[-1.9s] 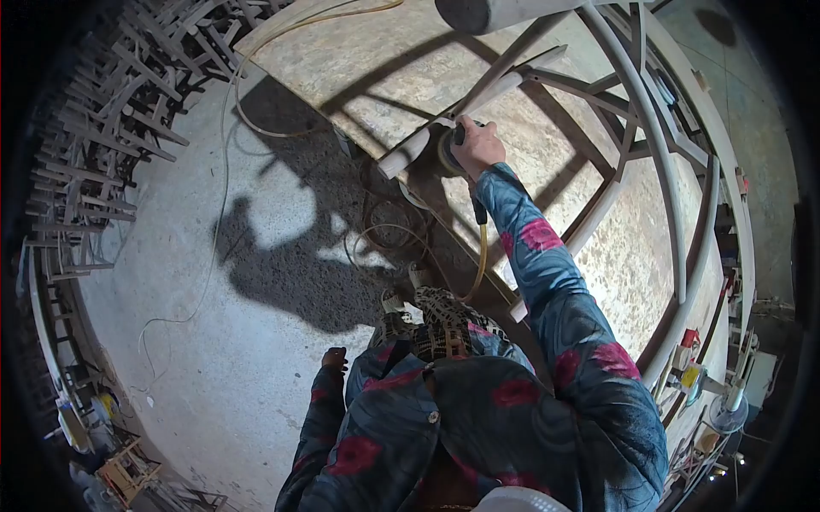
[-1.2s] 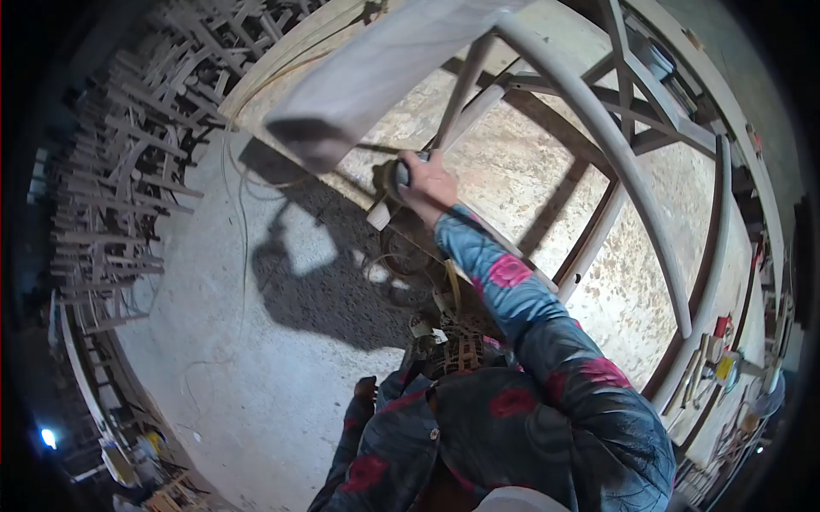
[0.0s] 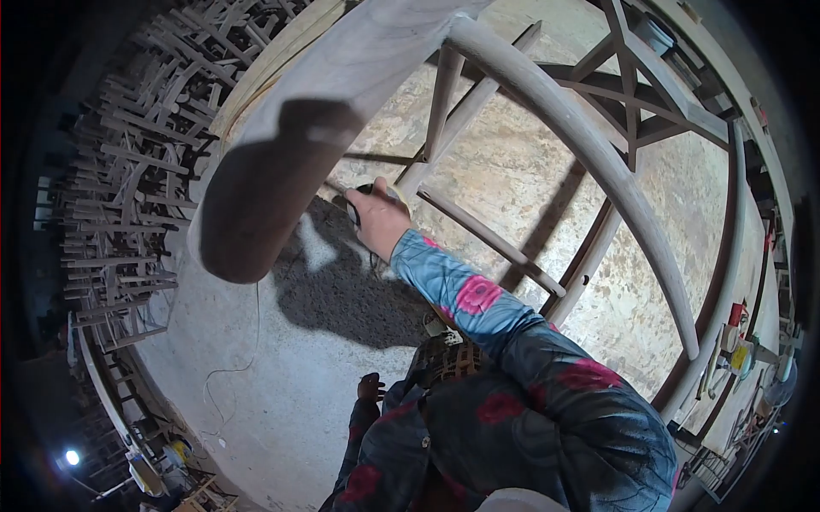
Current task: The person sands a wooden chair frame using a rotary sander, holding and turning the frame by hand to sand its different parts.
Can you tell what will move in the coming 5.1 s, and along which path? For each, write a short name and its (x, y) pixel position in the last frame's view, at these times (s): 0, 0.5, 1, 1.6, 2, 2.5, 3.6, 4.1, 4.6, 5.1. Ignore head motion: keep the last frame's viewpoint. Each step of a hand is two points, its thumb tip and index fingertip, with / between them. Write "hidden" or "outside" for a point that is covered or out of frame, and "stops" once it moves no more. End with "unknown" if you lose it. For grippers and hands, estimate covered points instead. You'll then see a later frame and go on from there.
pneumatic rotary sander: (369, 205) (353, 237) (374, 221) (446, 206) (438, 196) (433, 201) (415, 220) (386, 190) (363, 249) (460, 379)
left hand: (378, 372)/(376, 371) (382, 384)/(381, 384) (389, 394)/(387, 392) (402, 377)/(400, 375) (400, 383)/(399, 384) (397, 378)/(398, 379) (393, 384)/(395, 384) (387, 375)/(388, 374) (378, 360)/(380, 361) (376, 326)/(380, 331)
right hand: (360, 222)/(351, 193) (355, 248)/(342, 223) (368, 238)/(360, 208) (444, 203)/(441, 177) (436, 192)/(435, 163) (432, 198)/(430, 168) (419, 227)/(407, 198) (380, 183)/(375, 167) (367, 265)/(345, 241) (465, 389)/(448, 380)

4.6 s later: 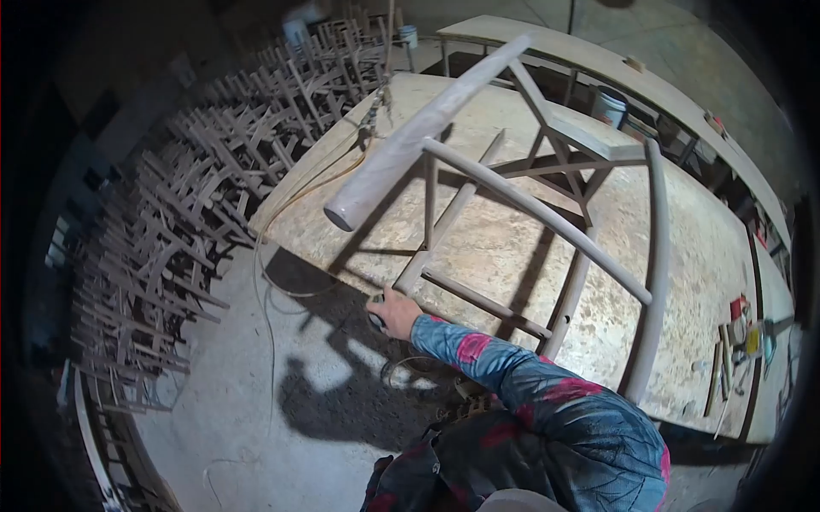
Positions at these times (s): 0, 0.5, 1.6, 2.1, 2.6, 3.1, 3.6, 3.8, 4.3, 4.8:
pneumatic rotary sander: (382, 312) (458, 342) (442, 160) (505, 205) (480, 173) (615, 297) (530, 207) (514, 213) (545, 179) (466, 151)
left hand: (394, 437)/(395, 440) (392, 403)/(395, 408) (359, 192)/(370, 155) (362, 191)/(370, 153) (361, 186)/(377, 159) (345, 181)/(367, 155) (345, 182)/(366, 153) (347, 182)/(367, 154) (354, 185)/(366, 156) (359, 185)/(371, 161)
right hand: (385, 325)/(368, 306) (465, 364)/(447, 332) (446, 169)/(448, 119) (506, 215)/(530, 170) (480, 191)/(480, 146) (592, 292)/(629, 297) (522, 217)/(527, 177) (496, 231)/(500, 193) (534, 173)/(554, 137) (455, 147)/(465, 97)

